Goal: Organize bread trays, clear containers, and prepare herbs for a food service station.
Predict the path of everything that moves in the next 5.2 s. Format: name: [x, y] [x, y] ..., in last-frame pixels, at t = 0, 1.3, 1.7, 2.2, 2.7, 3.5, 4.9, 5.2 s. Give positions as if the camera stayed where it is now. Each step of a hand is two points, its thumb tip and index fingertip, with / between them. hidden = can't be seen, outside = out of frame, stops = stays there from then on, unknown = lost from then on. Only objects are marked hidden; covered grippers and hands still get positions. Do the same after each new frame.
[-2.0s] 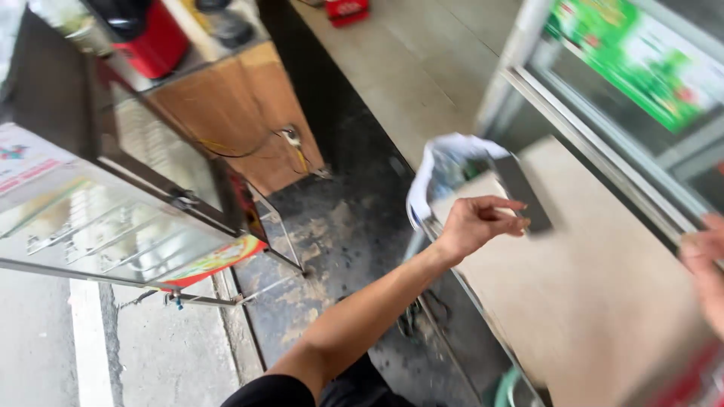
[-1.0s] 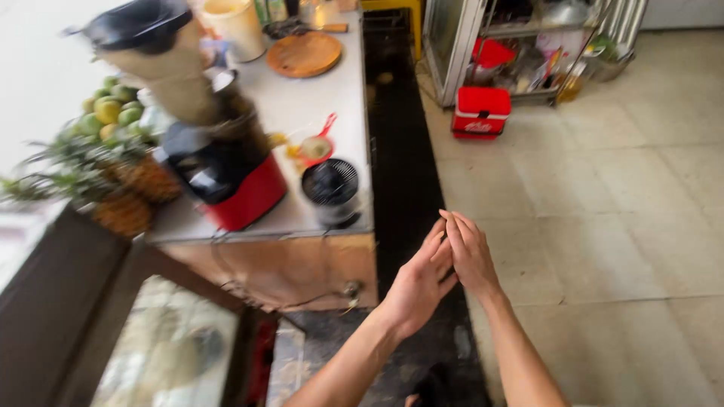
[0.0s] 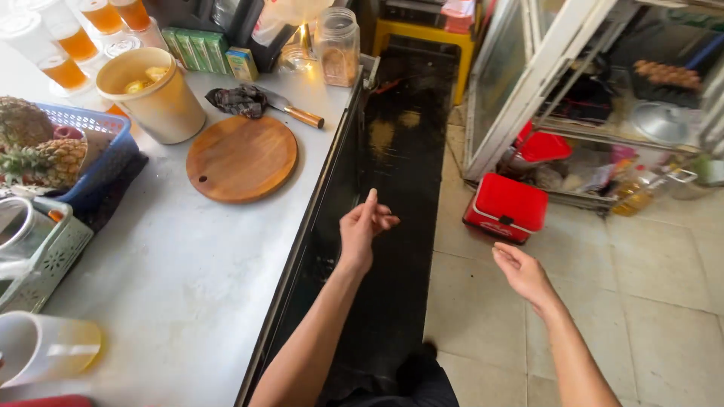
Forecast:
metal tongs: hidden outside outside outside outside [580, 66] [616, 63] [607, 67]
left hand: [378, 196]/[388, 201] outside [354, 20]/[348, 22] [361, 7]/[353, 12] outside outside [575, 125]/[563, 126] [567, 131]/[557, 133]
right hand: [496, 254]/[498, 245] outside outside outside outside [594, 83]/[585, 92] [603, 69]/[608, 68] [598, 76]/[600, 77]

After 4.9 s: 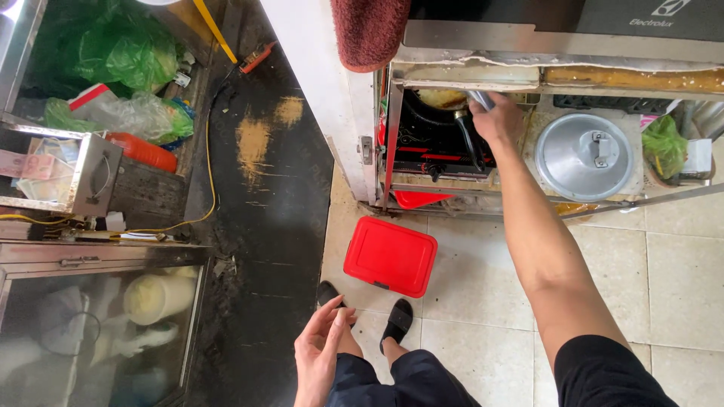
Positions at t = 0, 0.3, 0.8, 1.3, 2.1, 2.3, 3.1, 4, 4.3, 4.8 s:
metal tongs: [482, 101] [477, 98] [488, 100] [484, 104] [489, 104] [475, 100] [447, 99] [522, 103] [530, 119] [456, 241]
fried egg: [440, 98] [441, 98] [443, 98] [440, 102] [439, 99] [438, 99] [430, 99] [477, 89] [480, 97] [406, 205]
left hand: [342, 317]/[340, 298] [340, 315]/[339, 300] [330, 315]/[329, 299] [331, 313]/[331, 297] [331, 316]/[332, 301] [334, 312]/[335, 296] [334, 314]/[335, 300] [350, 305]/[354, 289] [350, 297]/[360, 284] [341, 239]/[370, 235]
right hand: [471, 102]/[483, 93] [472, 104]/[477, 101] [488, 104]/[496, 100] [487, 101]/[491, 111] [504, 98]/[509, 108] [493, 98]/[495, 108] [445, 102]/[444, 100] [524, 95]/[528, 101] [544, 125]/[544, 131] [508, 259]/[496, 254]

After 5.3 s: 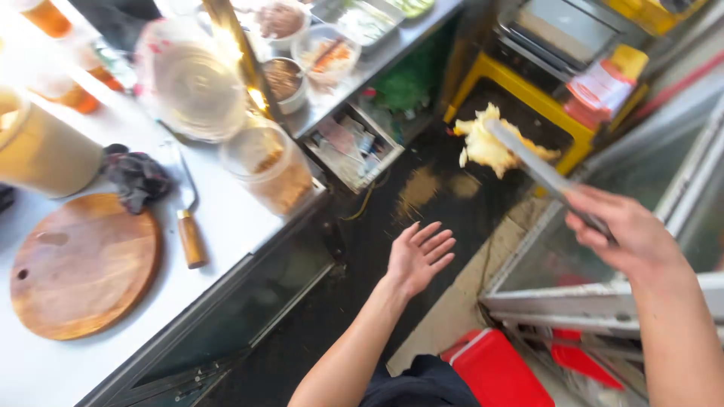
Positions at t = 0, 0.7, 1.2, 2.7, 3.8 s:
metal tongs: [545, 175] outside outside outside outside
fried egg: [491, 142] outside outside outside outside
left hand: [415, 225]/[439, 223] [358, 144]/[373, 136] [370, 113]/[368, 115] [375, 99]/[373, 103] [337, 204]/[340, 186]
right hand: [579, 195]/[563, 194] outside outside outside [326, 19]/[325, 24]

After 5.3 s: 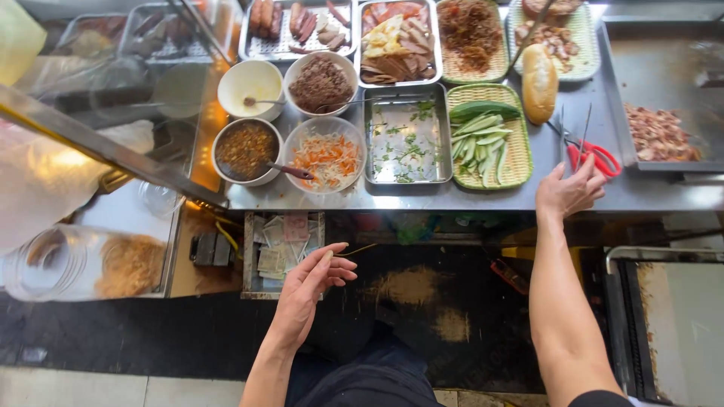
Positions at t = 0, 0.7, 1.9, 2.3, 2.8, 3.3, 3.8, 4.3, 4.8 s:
metal tongs: [574, 138] [558, 154] [558, 154] [558, 154] hidden hidden hidden hidden hidden
leftover herb sprigs: [407, 147] [418, 150] [401, 168] [406, 169] hidden hidden hidden hidden hidden
left hand: [326, 259]/[345, 246] [317, 273]/[333, 260] [359, 256]/[374, 250] [303, 269]/[320, 257] outside/[72, 383] outside outside outside outside
right hand: [558, 165]/[588, 155] [423, 111]/[427, 105] [385, 160]/[378, 153] [433, 147]/[437, 143] [82, 311]/[82, 296] outside outside outside unknown

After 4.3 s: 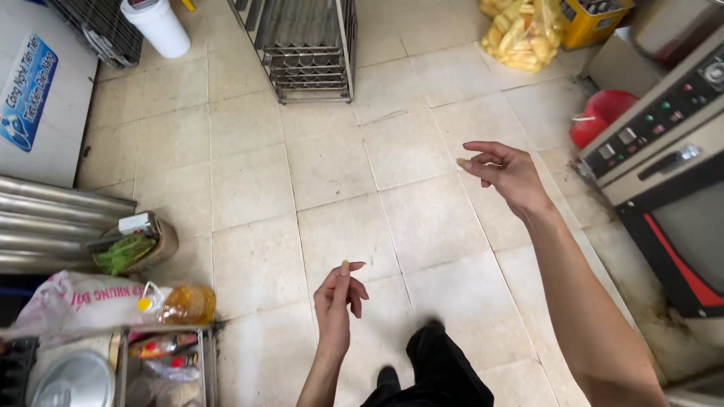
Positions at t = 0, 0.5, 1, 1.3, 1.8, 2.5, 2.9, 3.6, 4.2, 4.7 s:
left hand: [343, 266]/[365, 267] [408, 36]/[408, 30] outside outside outside outside outside outside outside outside
right hand: [465, 166]/[465, 149] outside outside outside outside outside outside outside outside outside

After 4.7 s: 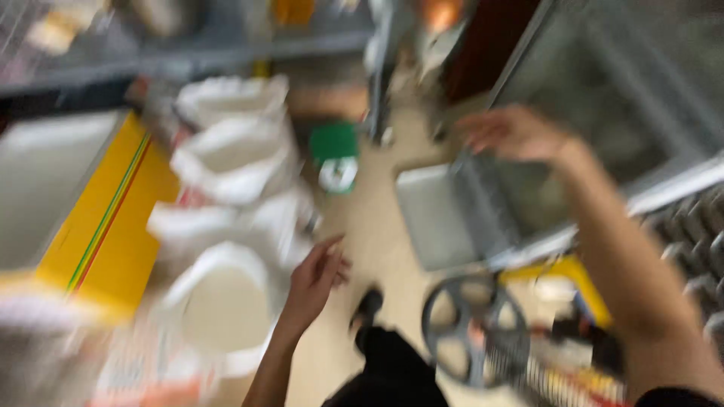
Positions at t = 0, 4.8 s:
left hand: [336, 260]/[342, 241] outside

